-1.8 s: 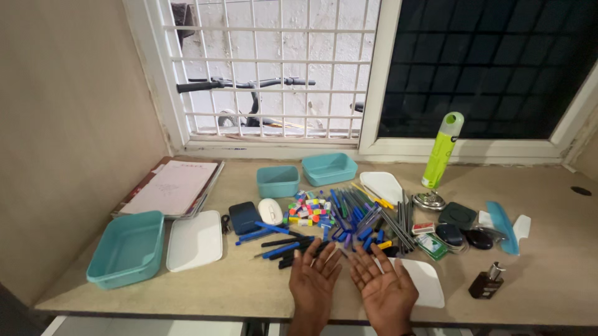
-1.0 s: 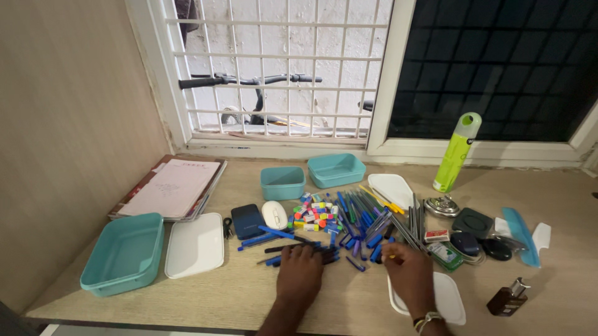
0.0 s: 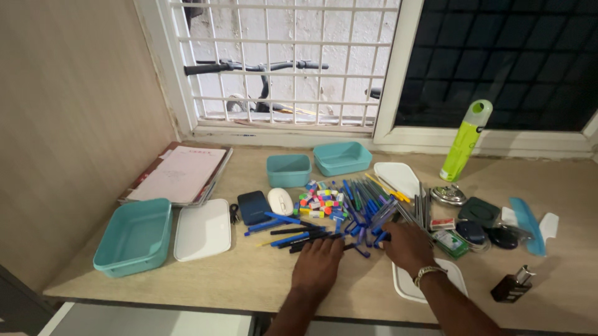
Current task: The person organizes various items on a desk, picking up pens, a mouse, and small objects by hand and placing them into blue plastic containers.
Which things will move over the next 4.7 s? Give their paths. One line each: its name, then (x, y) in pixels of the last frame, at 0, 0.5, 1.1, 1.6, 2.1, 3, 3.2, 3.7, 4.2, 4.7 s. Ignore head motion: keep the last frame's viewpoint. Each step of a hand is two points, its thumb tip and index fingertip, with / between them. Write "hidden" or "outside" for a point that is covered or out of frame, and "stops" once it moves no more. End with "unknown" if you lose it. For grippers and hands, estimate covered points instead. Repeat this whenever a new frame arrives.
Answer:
large teal plastic container: (135, 236) (135, 236) (135, 236) (135, 236) (135, 236) (135, 236) (135, 236) (100, 230) (308, 276) (347, 297)
black pen: (334, 250) (342, 258) (340, 260) (339, 266) (355, 274) (356, 276) (349, 272) (353, 266) (386, 246) (372, 256)
black pen cap: (384, 237) (385, 250) (378, 266) (389, 268) (378, 276) (382, 279) hidden hidden hidden hidden
left hand: (341, 254)/(339, 246) (347, 263)/(346, 254) (338, 267)/(350, 253) (340, 273)/(349, 264) (342, 287)/(351, 266) (340, 275)/(336, 256) (262, 244)/(256, 228) (132, 246)/(125, 251) (275, 312)/(283, 300) outside/(319, 332)
right hand: (380, 246)/(384, 230) (384, 256)/(379, 243) (367, 268)/(364, 258) (374, 268)/(377, 259) (363, 277)/(360, 268) (363, 279)/(365, 272) (366, 277)/(368, 273) (369, 272)/(365, 263) (401, 262)/(398, 250) (384, 266)/(385, 256)

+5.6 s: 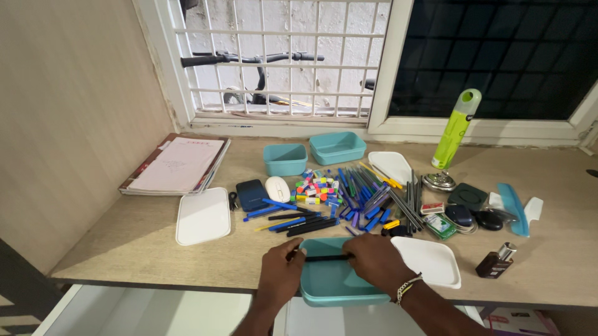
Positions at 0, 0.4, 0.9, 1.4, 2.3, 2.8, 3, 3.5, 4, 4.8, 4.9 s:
large teal plastic container: (342, 273) (346, 273) (354, 270) stops
black pen: hidden hidden (304, 223) (304, 223) (317, 215) (336, 216) (347, 222) (351, 229) (355, 244) (339, 263) (340, 262)
black pen cap: hidden hidden hidden hidden (363, 209) (382, 215) (374, 221) (374, 226) (378, 243) hidden hidden
left hand: (303, 250)/(301, 239) (306, 252)/(305, 241) (301, 229)/(303, 223) (310, 233)/(307, 224) (311, 219)/(314, 211) (327, 220)/(332, 211) (332, 226)/(339, 216) (342, 232)/(343, 227) (344, 253)/(344, 239) (309, 245)/(320, 240) (312, 242)/(318, 240)
right hand: (351, 264)/(348, 257) (355, 257)/(354, 257) (388, 222)/(382, 217) (386, 231)/(375, 226) (360, 218)/(358, 204) (371, 219)/(368, 208) (366, 225)/(363, 218) (364, 230)/(361, 223) (366, 252)/(362, 240) (355, 269)/(351, 259) (355, 268)/(351, 259)

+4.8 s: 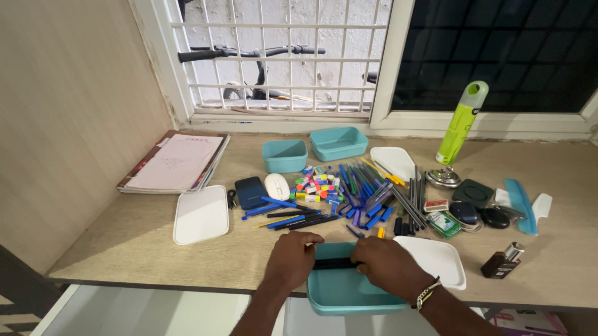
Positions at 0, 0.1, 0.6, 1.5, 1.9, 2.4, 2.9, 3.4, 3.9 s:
black pen: hidden hidden (310, 225) (314, 226) (308, 215) (335, 216) (340, 218) (353, 223) (352, 228)
black pen cap: hidden hidden (399, 228) (387, 221) (391, 202) (380, 209) (377, 216) (378, 220) (376, 225)
left hand: (310, 247)/(321, 242) (313, 244)/(320, 242) (298, 234)/(297, 227) (299, 230)/(296, 224) (292, 223)/(300, 212) (312, 218)/(318, 212) (311, 221)/(316, 215) (332, 227)/(332, 222) (342, 233)/(341, 228)
right hand: (359, 271)/(354, 261) (358, 271)/(354, 261) (403, 221)/(402, 215) (387, 230)/(391, 220) (389, 210)/(390, 203) (385, 209)/(380, 204) (384, 215)/(379, 211) (370, 227)/(370, 217) (361, 231)/(360, 223)

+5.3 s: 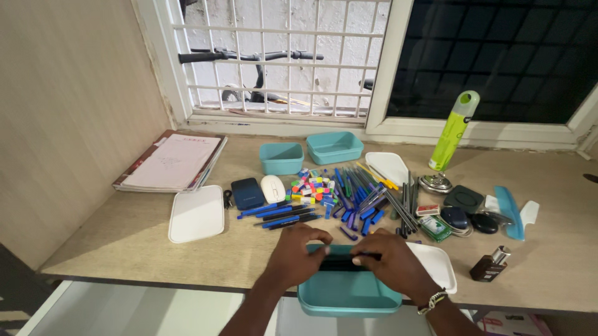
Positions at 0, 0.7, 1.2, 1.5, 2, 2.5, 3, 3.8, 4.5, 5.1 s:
black pen: (344, 256) (337, 274) (340, 268) stops
black pen: hidden hidden hidden (294, 219) (297, 219) (293, 212) (323, 220) (342, 249) (349, 240) (352, 248)
black pen cap: hidden hidden hidden hidden (392, 223) (398, 208) (380, 220) (374, 236) (375, 241) (375, 249)
left hand: (324, 250)/(327, 240) (304, 248)/(319, 240) (290, 231)/(294, 223) (294, 226)/(294, 219) (292, 224)/(293, 222) (291, 220)/(286, 212) (319, 225)/(322, 219) (328, 257)/(333, 250) (323, 248)/(335, 238) (322, 252)/(335, 242)
right hand: (355, 263)/(353, 251) (352, 280)/(351, 270) (397, 228)/(400, 225) (391, 231)/(398, 230) (389, 226)/(395, 223) (390, 207)/(388, 193) (369, 220)/(368, 218) (365, 234)/(364, 232) (358, 245)/(358, 237) (359, 254)/(357, 241)

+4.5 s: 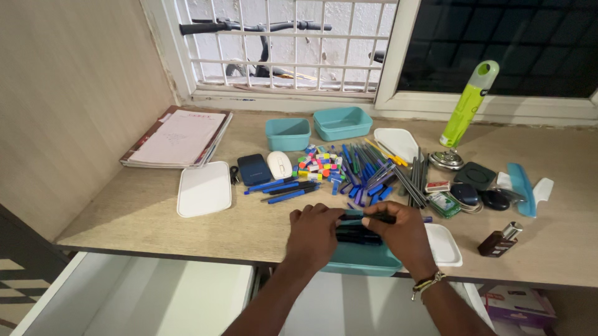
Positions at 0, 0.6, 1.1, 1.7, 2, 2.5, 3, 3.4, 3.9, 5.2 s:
black pen: (357, 217) (359, 225) (354, 232) (355, 233) (349, 246) stops
blue pen with black grip: (293, 194) (293, 194) (293, 194) (293, 194) (293, 194) (293, 194) (293, 194) (296, 197) (296, 199) (314, 197)
left hand: (330, 225)/(342, 215) (330, 229)/(343, 219) (341, 231)/(350, 227) (340, 231)/(350, 219) (325, 226)/(341, 200) (321, 240)/(322, 207) (295, 202)/(297, 194) (290, 203)/(288, 198) (290, 204)/(291, 197) (303, 204)/(311, 195)
right hand: (366, 222)/(367, 214) (367, 231)/(365, 218) (362, 238)/(360, 226) (364, 239)/(361, 228) (367, 255)/(360, 248) (366, 249)/(366, 242) (364, 233)/(368, 225) (378, 221)/(378, 215) (420, 197)/(421, 193) (403, 179)/(400, 168)

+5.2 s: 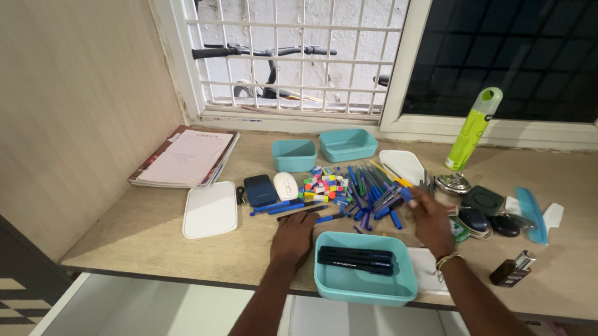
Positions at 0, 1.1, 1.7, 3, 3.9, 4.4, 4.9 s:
blue pen with black grip: (322, 220) (361, 235) (362, 236) (366, 248) (361, 273) (353, 277) (354, 275)
blue pen cap: (406, 194) (415, 222) (407, 234) (380, 248) (374, 274) hidden hidden
left hand: (310, 226)/(317, 217) (349, 240)/(352, 232) (347, 240)/(354, 234) (350, 250)/(354, 245) (346, 279)/(351, 261) (341, 238)/(343, 233) (302, 217)/(295, 214)
right hand: (412, 202)/(408, 191) (406, 226)/(411, 215) (414, 232)/(411, 226) (384, 249)/(381, 241) (375, 283)/(373, 267) (371, 287)/(379, 279) (373, 282)/(377, 272)

